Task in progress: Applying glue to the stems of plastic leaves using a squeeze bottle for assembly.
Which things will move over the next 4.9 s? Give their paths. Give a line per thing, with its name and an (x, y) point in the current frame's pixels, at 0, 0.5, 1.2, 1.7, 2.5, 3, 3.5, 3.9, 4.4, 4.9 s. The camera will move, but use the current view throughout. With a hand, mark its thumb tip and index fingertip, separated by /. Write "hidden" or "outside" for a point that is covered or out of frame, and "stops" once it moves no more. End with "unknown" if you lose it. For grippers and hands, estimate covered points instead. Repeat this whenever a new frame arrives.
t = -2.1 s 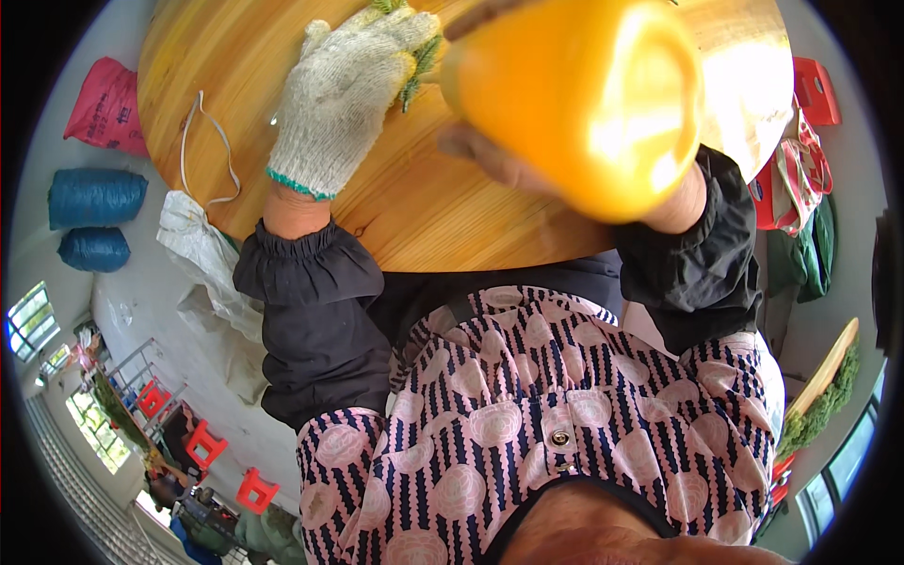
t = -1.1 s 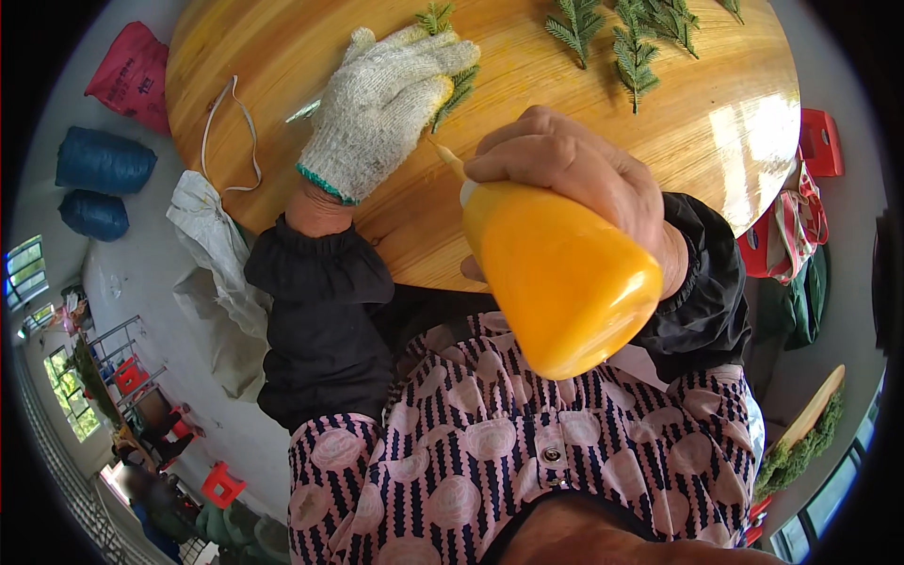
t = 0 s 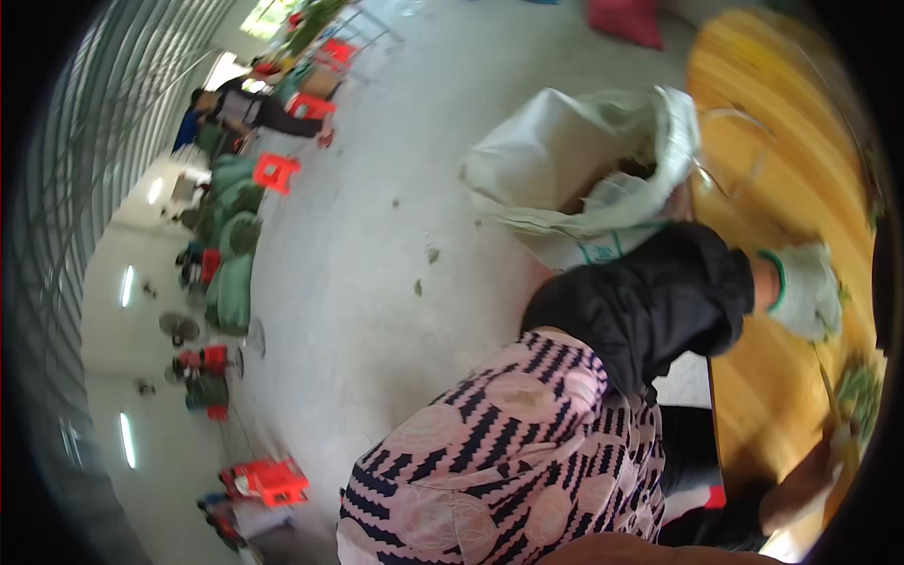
yellow glue squeeze bottle: (839, 449) hidden hidden hidden hidden hidden (861, 379) (857, 371) (864, 358) (865, 342)
green plastic leaf sprig: (842, 294) (861, 338) hidden hidden hidden hidden hidden hidden hidden hidden
green plastic leaf sprig: hidden hidden hidden (871, 199) (836, 292) (817, 276) (819, 289) stops
left hand: (818, 331)/(826, 331) (822, 350)/(830, 342) unknown

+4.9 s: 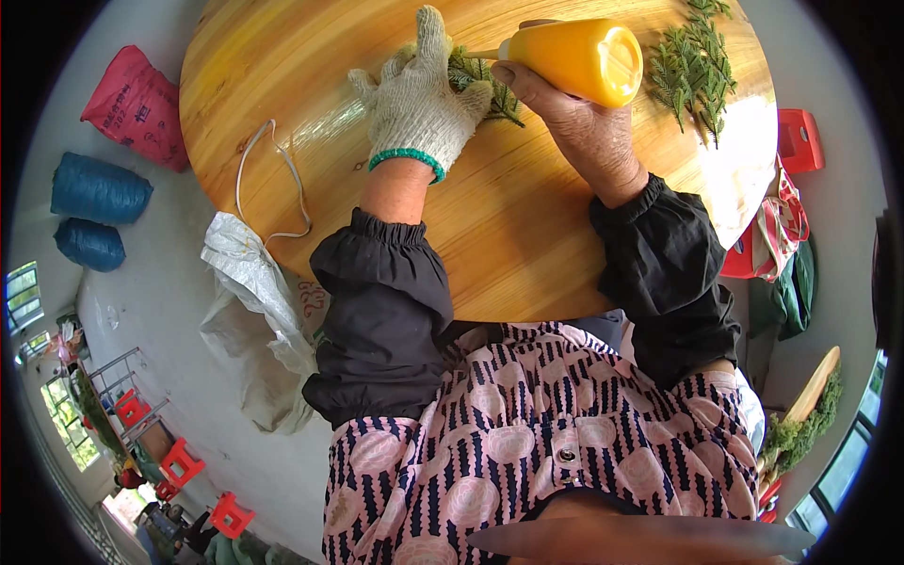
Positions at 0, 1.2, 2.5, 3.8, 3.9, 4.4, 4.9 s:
yellow glue squeeze bottle: (568, 58) (592, 78) (620, 96) (636, 137) (638, 139) (673, 145) (692, 132)
green plastic leaf sprig: (482, 85) (484, 86) (489, 94) (493, 95) (492, 96) (498, 98) (490, 92)
left hand: (466, 82)/(427, 20) (476, 86)/(436, 18) (468, 92)/(457, 40) stops
right hand: (496, 89)/(500, 71) (519, 108)/(516, 90) (545, 123)/(545, 109) (568, 153)/(564, 141) (565, 157)/(564, 144) (605, 156)/(606, 128) (635, 149)/(641, 116)

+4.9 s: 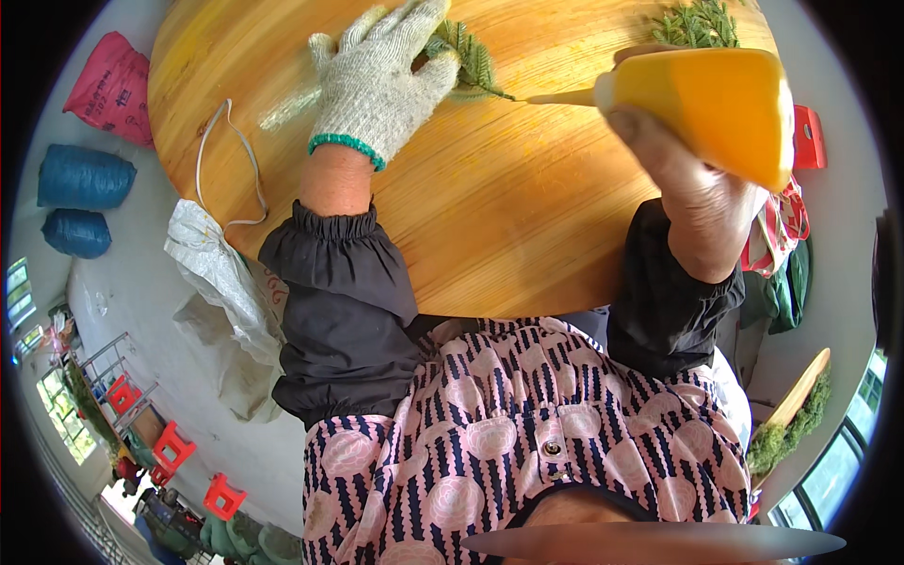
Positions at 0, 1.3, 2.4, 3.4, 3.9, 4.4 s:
yellow glue squeeze bottle: (695, 107) (739, 84) (710, 67) (664, 33) (603, 9) outside
green plastic leaf sprig: hidden hidden outside (479, 31) (474, 31) (482, 33)
left hand: (443, 59)/(434, 5) outside outside (430, 30)/outside (474, 47)/outside (491, 46)/outside
right hand: (626, 123)/(634, 84) (737, 63)/(695, 27) (697, 42)/(659, 18) (632, 11)/(613, 4) (523, 12)/(538, 6) (490, 10)/(512, 3)

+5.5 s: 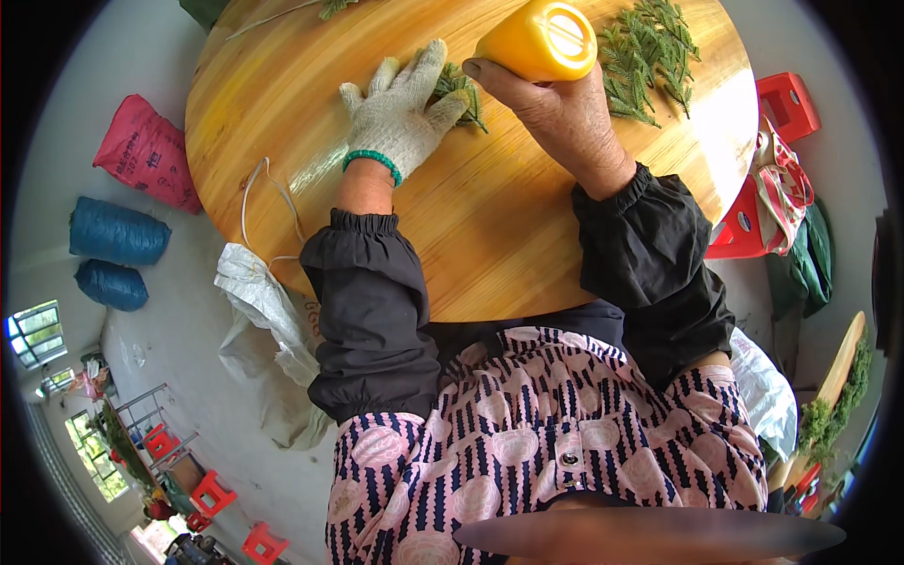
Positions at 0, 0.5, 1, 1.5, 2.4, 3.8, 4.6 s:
yellow glue squeeze bottle: (534, 42) (547, 56) (562, 67) (581, 75) (641, 53) (591, 39) (470, 9)
green plastic leaf sprig: (458, 95) (460, 97) (455, 98) (453, 100) (582, 16) stops
left hand: (458, 101)/(433, 45) (438, 102)/(438, 54) (438, 96)/(434, 51) (427, 101)/(435, 57) (400, 3)/outside (417, 85)/(370, 27) (443, 84)/(379, 25)
right hand: (474, 75)/(484, 62) (488, 78)/(498, 55) (508, 97)/(525, 57) (512, 115)/(526, 73) (655, 44)/(617, 22) (545, 29)/(534, 29) (410, 50)/(424, 30)

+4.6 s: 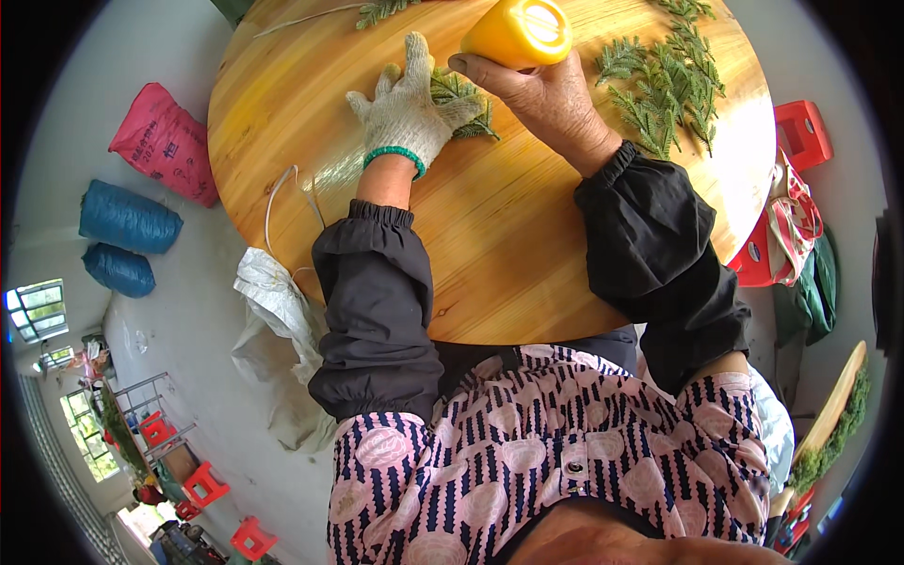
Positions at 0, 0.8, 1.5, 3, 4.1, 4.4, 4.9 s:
yellow glue squeeze bottle: (514, 35) (513, 39) (531, 51) (586, 96) (693, 92) (664, 85) (633, 64)
green plastic leaf sprig: (460, 105) (469, 109) (471, 113) hidden (630, 40) (630, 40) hidden
green plastic leaf sprig: hidden hidden hidden hidden hidden (325, 0) (426, 122)
left hand: (475, 103)/(415, 38) (474, 120)/(430, 53) (483, 122)/(433, 53) unknown
right hand: (453, 72)/(467, 52) (462, 60)/(471, 35) (478, 74)/(478, 45) (528, 120)/(528, 79) (663, 72)/(639, 51) (617, 72)/(600, 57) (586, 49)/(593, 46)

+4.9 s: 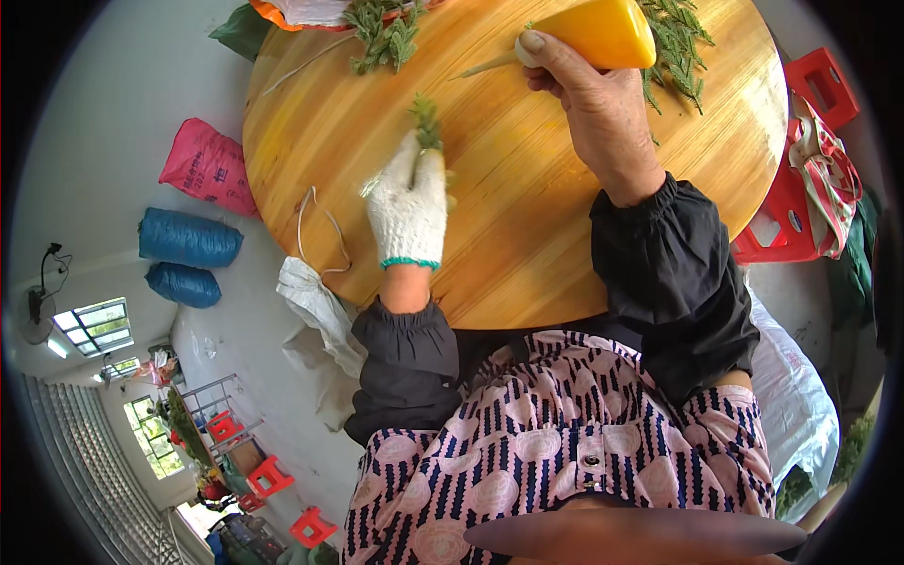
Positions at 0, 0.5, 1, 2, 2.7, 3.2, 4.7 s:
yellow glue squeeze bottle: (586, 35) (605, 36) (597, 40) (517, 70) (499, 73) (503, 74) (548, 99)
green plastic leaf sprig: (427, 130) (459, 156) (451, 142) (446, 134) (449, 134) stops
left hand: (423, 157)/(405, 136) (438, 151)/(441, 100) (444, 128)/(415, 87) (452, 131)/(404, 73) (459, 133)/(397, 92) (459, 135)/(401, 94) (447, 131)/(403, 90)
right hand: (531, 34)/(543, 29) (550, 26)/(559, 24) (540, 42)/(554, 35) (463, 113)/(479, 91) (458, 99)/(461, 60) (455, 104)/(458, 71) (495, 135)/(498, 84)

